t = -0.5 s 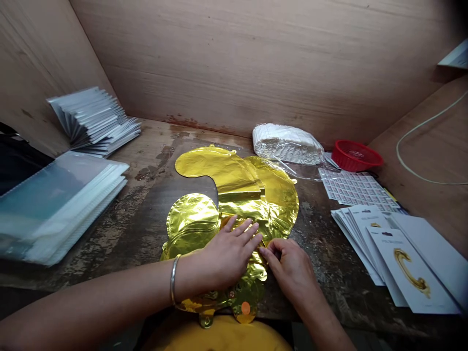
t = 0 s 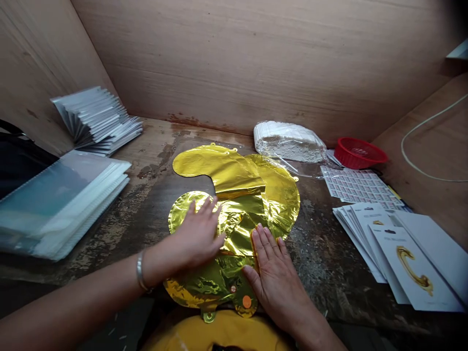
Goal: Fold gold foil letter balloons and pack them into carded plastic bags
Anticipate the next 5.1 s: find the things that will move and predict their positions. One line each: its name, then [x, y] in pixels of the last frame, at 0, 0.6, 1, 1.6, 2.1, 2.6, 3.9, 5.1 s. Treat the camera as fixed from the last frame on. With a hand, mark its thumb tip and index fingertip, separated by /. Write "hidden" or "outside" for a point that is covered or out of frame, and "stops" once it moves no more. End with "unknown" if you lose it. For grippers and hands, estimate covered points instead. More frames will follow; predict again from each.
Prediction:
gold foil letter balloon: [233, 239] [234, 243] [241, 272] [238, 264] [237, 251] [237, 252] [273, 249] outside
left hand: [222, 231]/[223, 204] [231, 254]/[233, 255] [238, 269]/[245, 267] [215, 282]/[232, 272] [219, 255]/[220, 244] [229, 268]/[249, 250] [260, 221]/[242, 236] [382, 285]/[421, 263]
right hand: [246, 264]/[252, 233] [252, 264]/[251, 238] [268, 278]/[251, 268] [267, 275]/[253, 266] [259, 252]/[260, 263] [255, 245]/[259, 255] [301, 234]/[276, 238] outside

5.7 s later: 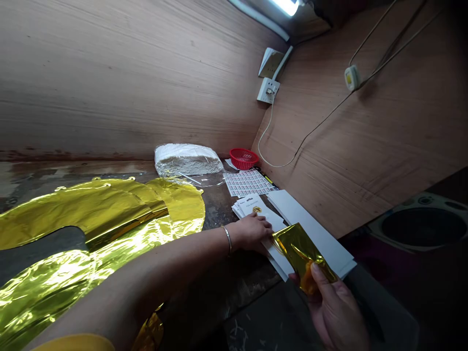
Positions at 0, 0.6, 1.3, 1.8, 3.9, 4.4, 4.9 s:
gold foil letter balloon: [303, 255] [194, 262] [137, 277] hidden hidden hidden hidden
white folded card with gold C: [272, 244] [145, 251] [113, 277] [145, 281] hidden hidden [223, 292]
left hand: [271, 256]/[274, 238] [133, 231]/[147, 228] [90, 271]/[118, 248] [114, 296]/[139, 265] unknown
right hand: [311, 260]/[306, 254] [203, 259]/[205, 261] [140, 276]/[154, 271] unknown

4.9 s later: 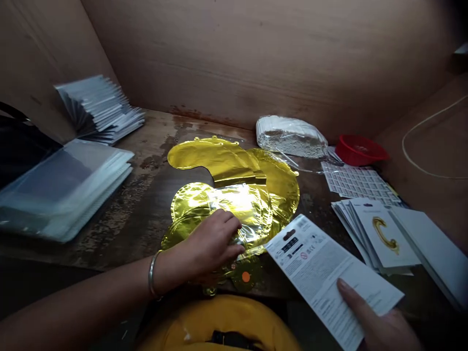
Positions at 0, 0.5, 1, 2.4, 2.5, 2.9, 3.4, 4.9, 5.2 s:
white folded card with gold C: [331, 278] [282, 288] [274, 260] [271, 234] [271, 237] [277, 249] [289, 256] [295, 266] [301, 272]
clear plastic bag: [234, 210] [234, 207] [238, 203] [237, 185] [237, 187] [228, 192] [189, 204] [229, 198] [231, 199]
left hand: [244, 250]/[238, 235] [241, 233]/[236, 238] [241, 235]/[253, 225] [243, 223]/[245, 220] [243, 226]/[243, 225] [232, 218]/[224, 225] [212, 226]/[208, 219] [229, 232]/[230, 237] [239, 232]/[234, 226]
right hand: [336, 275]/[329, 268] [294, 280]/[281, 273] [279, 257]/[274, 257] [274, 236]/[276, 230] [274, 235]/[271, 231] [283, 244]/[275, 241] [296, 253]/[284, 251] [309, 262]/[298, 257] [311, 269]/[299, 264]

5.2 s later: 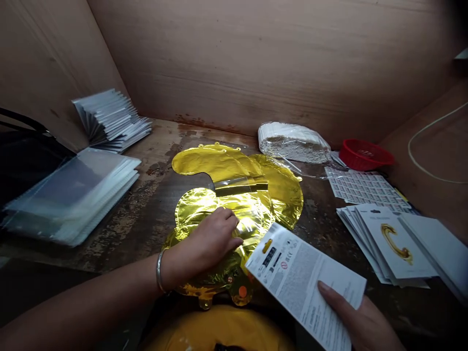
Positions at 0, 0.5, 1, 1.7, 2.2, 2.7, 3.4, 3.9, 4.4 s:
white folded card with gold C: [306, 281] [285, 285] [282, 283] [279, 279] [273, 274] [272, 250] [260, 228] [271, 226] [259, 229]
clear plastic bag: [234, 205] [237, 206] [238, 202] [238, 202] [237, 200] [240, 199] [232, 181] [228, 172] [229, 176]
left hand: [241, 238]/[237, 232] [236, 236]/[237, 237] [238, 224]/[239, 226] [244, 219]/[241, 223] [242, 218]/[236, 223] [242, 225]/[247, 217] [216, 195]/[215, 177] [231, 210]/[237, 205] [253, 225]/[241, 204]
right hand: [316, 278]/[304, 272] [298, 278]/[283, 274] [294, 276]/[280, 273] [291, 269]/[281, 267] [286, 264]/[277, 262] [280, 246]/[274, 246] [269, 226]/[263, 221] [274, 230]/[272, 223] [269, 231]/[262, 226]

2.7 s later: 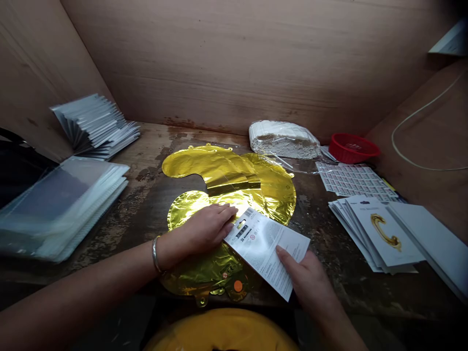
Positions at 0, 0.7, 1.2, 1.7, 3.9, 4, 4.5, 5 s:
white folded card with gold C: [266, 249] [253, 228] [265, 224] [251, 229] [247, 223] [241, 225] stops
clear plastic bag: [233, 200] [222, 183] [218, 173] [219, 178] [247, 220] [241, 225] stops
left hand: [235, 226]/[240, 217] [206, 198]/[204, 180] [220, 212]/[228, 207] [244, 226]/[231, 205] [264, 259]/[273, 242] [263, 261]/[272, 242] [269, 253]/[274, 237] [258, 253]/[271, 236]
right hand: [273, 244]/[269, 244] [262, 225]/[256, 221] [267, 229]/[266, 221] [261, 230]/[256, 225] [278, 256]/[264, 252] [275, 254]/[263, 248] [270, 257]/[261, 249] [266, 255]/[257, 252]

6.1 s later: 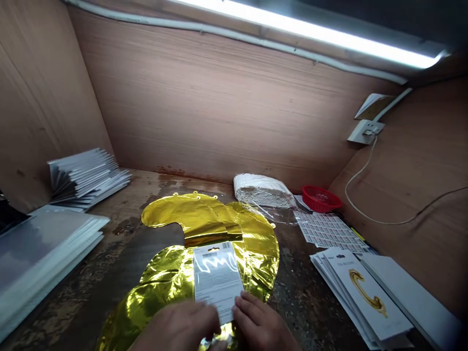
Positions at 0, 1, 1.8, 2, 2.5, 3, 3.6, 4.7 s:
white folded card with gold C: [218, 281] [220, 276] [214, 280] [216, 285] [215, 290] [215, 295] [221, 282] [219, 283]
clear plastic bag: [218, 285] [222, 286] [215, 287] [217, 293] [219, 305] [216, 302] [221, 282] [219, 283]
white straw: hidden [273, 297] [249, 307] hidden hidden hidden hidden hidden
left hand: outside/[220, 342] [223, 314]/[226, 315] [225, 320]/[223, 321] [234, 299]/[231, 257] unknown
right hand: [243, 323]/[232, 316] [295, 331]/[292, 325] [253, 316]/[254, 332] [256, 327]/[253, 329] [253, 319]/[253, 320] [251, 317]/[246, 319] [218, 335]/[211, 337] [210, 348]/[200, 350]

